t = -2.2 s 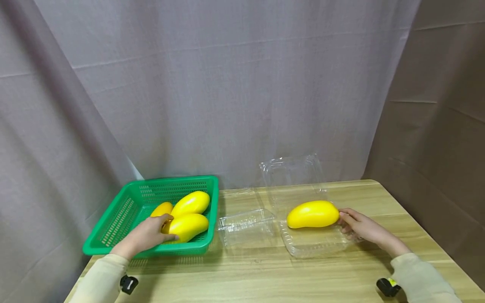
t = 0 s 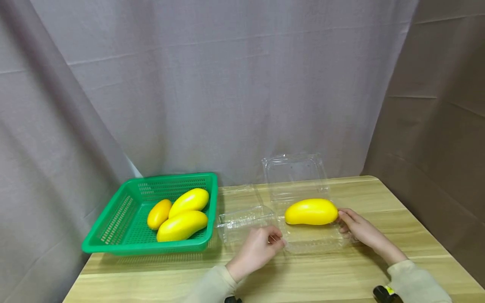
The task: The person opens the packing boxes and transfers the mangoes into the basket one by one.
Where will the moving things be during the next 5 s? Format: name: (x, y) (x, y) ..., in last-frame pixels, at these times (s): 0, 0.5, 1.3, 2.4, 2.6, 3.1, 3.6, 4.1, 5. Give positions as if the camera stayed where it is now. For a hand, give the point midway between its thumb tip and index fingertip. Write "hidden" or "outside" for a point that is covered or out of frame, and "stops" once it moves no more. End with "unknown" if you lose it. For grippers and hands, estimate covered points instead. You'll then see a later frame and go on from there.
large yellow mango: (311, 212) (311, 212) (311, 212) (311, 212) (312, 212) (310, 212) (303, 217) (301, 219) (304, 209)
right hand: (345, 211) (345, 211) (350, 203) (331, 202) (331, 203) (328, 206) (318, 216) (313, 219) (318, 210)

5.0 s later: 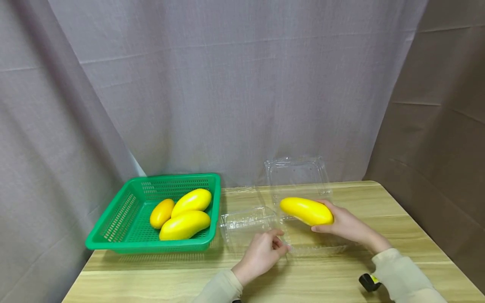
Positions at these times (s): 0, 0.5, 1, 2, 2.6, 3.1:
large yellow mango: (306, 211) (308, 206) (304, 202) (289, 194) (277, 189) hidden
left hand: (295, 239) (283, 230) (244, 228) (112, 218) (111, 222) unknown
right hand: (320, 213) (320, 208) (317, 204) (301, 196) (289, 191) unknown

